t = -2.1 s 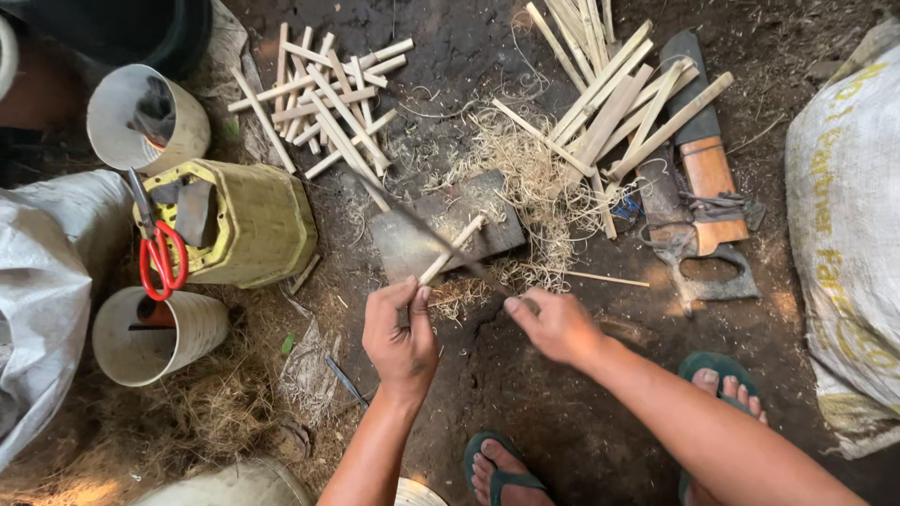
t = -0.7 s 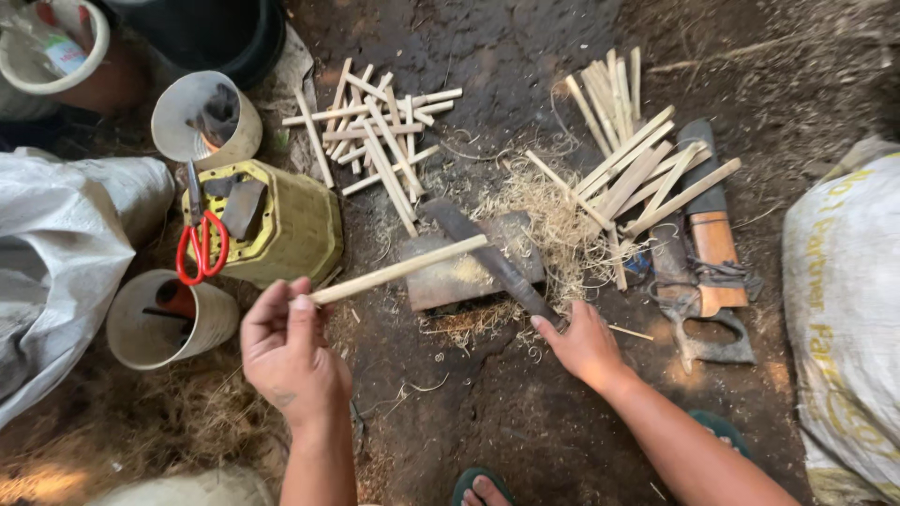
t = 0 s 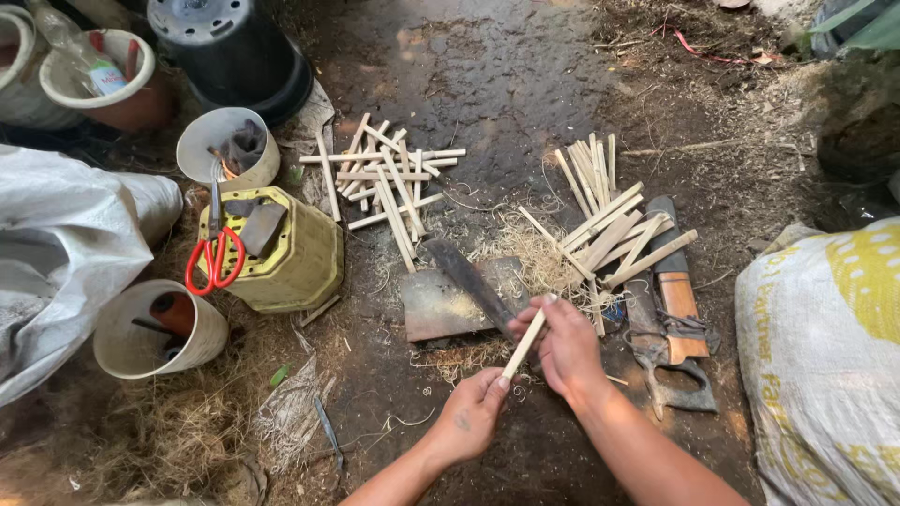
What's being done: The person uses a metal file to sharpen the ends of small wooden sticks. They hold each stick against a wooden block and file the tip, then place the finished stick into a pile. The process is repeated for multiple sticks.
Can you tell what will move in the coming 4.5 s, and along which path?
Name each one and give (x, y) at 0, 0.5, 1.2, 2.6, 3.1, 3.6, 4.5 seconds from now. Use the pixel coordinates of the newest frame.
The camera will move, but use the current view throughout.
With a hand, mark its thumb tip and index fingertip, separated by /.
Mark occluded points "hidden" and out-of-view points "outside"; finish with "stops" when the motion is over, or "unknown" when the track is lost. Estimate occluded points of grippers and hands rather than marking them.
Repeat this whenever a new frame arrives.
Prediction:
pale shaved wooden stick: (525, 344) (508, 318) (482, 306) (408, 203) stops
pale flat wooden stick: (652, 259) (652, 259) (652, 259) (585, 180) (459, 168) (437, 276) (485, 258)
left hand: (509, 378)/(518, 385) (489, 361)/(500, 365) (480, 347)/(479, 350) (468, 314)/(462, 305) (448, 305)/(443, 297) (399, 258)/(400, 239) (470, 264)/(455, 236)
right hand: (546, 295)/(530, 302) (575, 268)/(571, 252) (571, 286)/(573, 281) (600, 238)/(597, 226) (493, 190)/(490, 191) (524, 308)/(528, 299) (518, 345)/(518, 368)

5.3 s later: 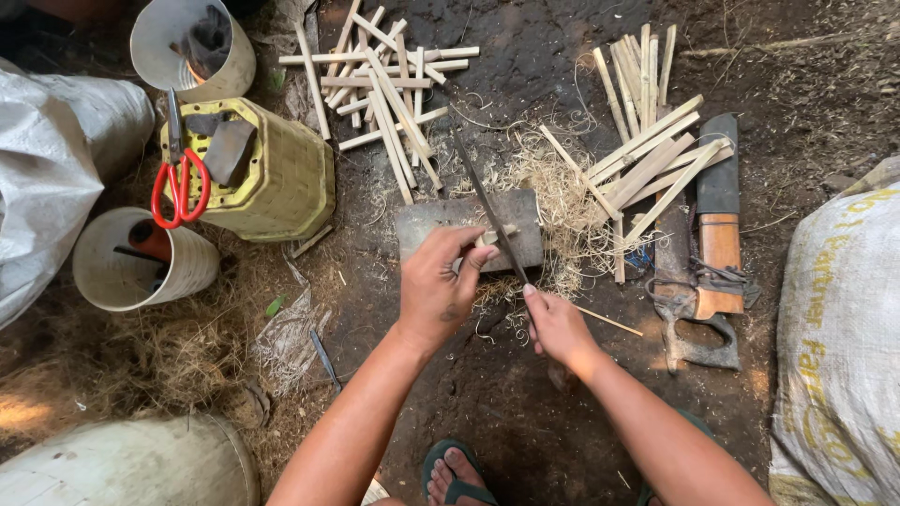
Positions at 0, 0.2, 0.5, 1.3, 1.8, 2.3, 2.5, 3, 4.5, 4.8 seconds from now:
long dark machete-like blade with wooden handle: (515, 263) (514, 260) (535, 263) (506, 265) (519, 262) (503, 278) (503, 280) (499, 274) (534, 288) (527, 282)
pale flat wooden stick: (495, 235) (494, 240) (492, 238) (480, 244) (465, 239) (473, 242) (474, 241) (489, 240) (489, 255) (487, 246)
left hand: (491, 247)/(482, 230) (495, 253)/(487, 236) (492, 251)/(484, 233) (470, 255)/(459, 238) (445, 259)/(437, 247) (455, 265)/(445, 254) (457, 261)/(446, 251) (469, 270)/(462, 250) (468, 278)/(461, 261) (468, 274)/(462, 258)
right hand: (525, 288)/(529, 321) (527, 286)/(531, 320) (527, 283)/(524, 310) (522, 290)/(521, 324) (530, 298)/(527, 322) (514, 301)/(523, 320) (512, 305)/(517, 318) (521, 311)/(522, 329) (534, 309)/(540, 331) (534, 311)/(541, 335)

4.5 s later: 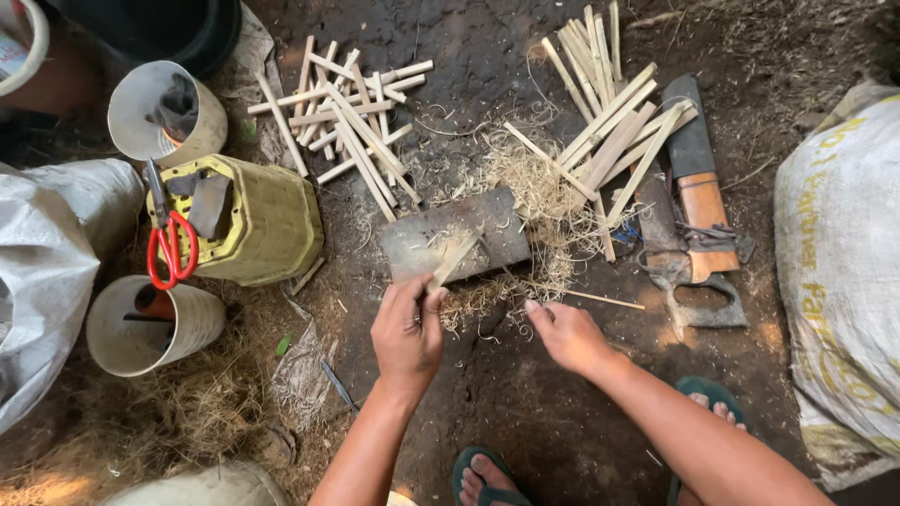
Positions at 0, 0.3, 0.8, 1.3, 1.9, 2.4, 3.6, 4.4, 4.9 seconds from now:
long dark machete-like blade with wooden handle: (515, 281) (508, 276) (447, 285) (483, 283) (471, 287) (451, 286) (522, 260) (462, 292) (480, 278)
pale flat wooden stick: (454, 260) (451, 251) (461, 241) (458, 244) (465, 240) (461, 247) stops
left hand: (437, 285)/(427, 271) (437, 281)/(428, 267) (438, 277)/(427, 271) (438, 277)/(427, 277) (437, 277)/(436, 269) (437, 286)/(439, 285) (429, 281)/(427, 285) stops
right hand: (520, 301)/(533, 321) (522, 303)/(535, 324) (492, 319)/(499, 331) (511, 306)/(521, 325) (511, 303)/(515, 310) (502, 321)/(514, 341) (525, 285)/(539, 294) (502, 322)/(507, 326) (515, 303)/(529, 320)

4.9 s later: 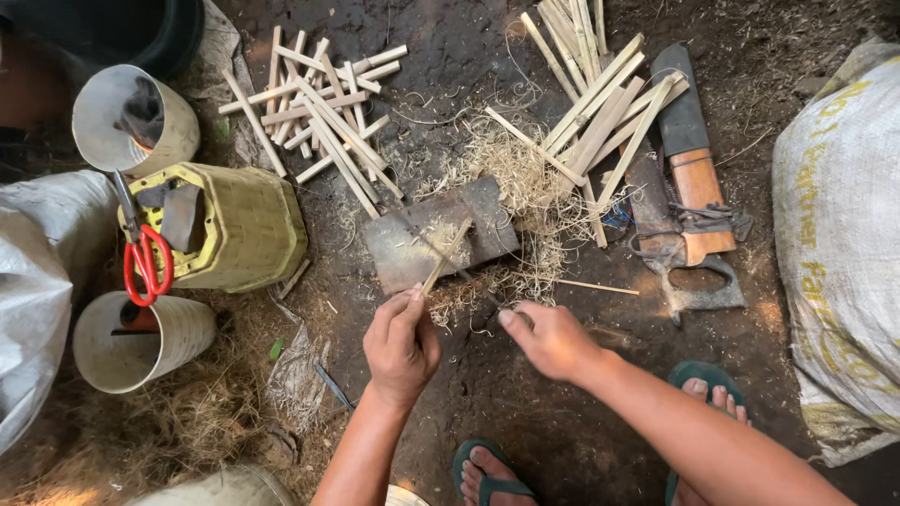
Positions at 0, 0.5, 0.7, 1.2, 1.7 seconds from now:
long dark machete-like blade with wooden handle: (475, 284) (441, 292) (508, 268) (453, 283) (460, 288)
right hand: (512, 308)/(527, 323) (490, 327)/(501, 332) (515, 292)/(532, 315) (493, 313)/(505, 325) (505, 321)/(525, 329)

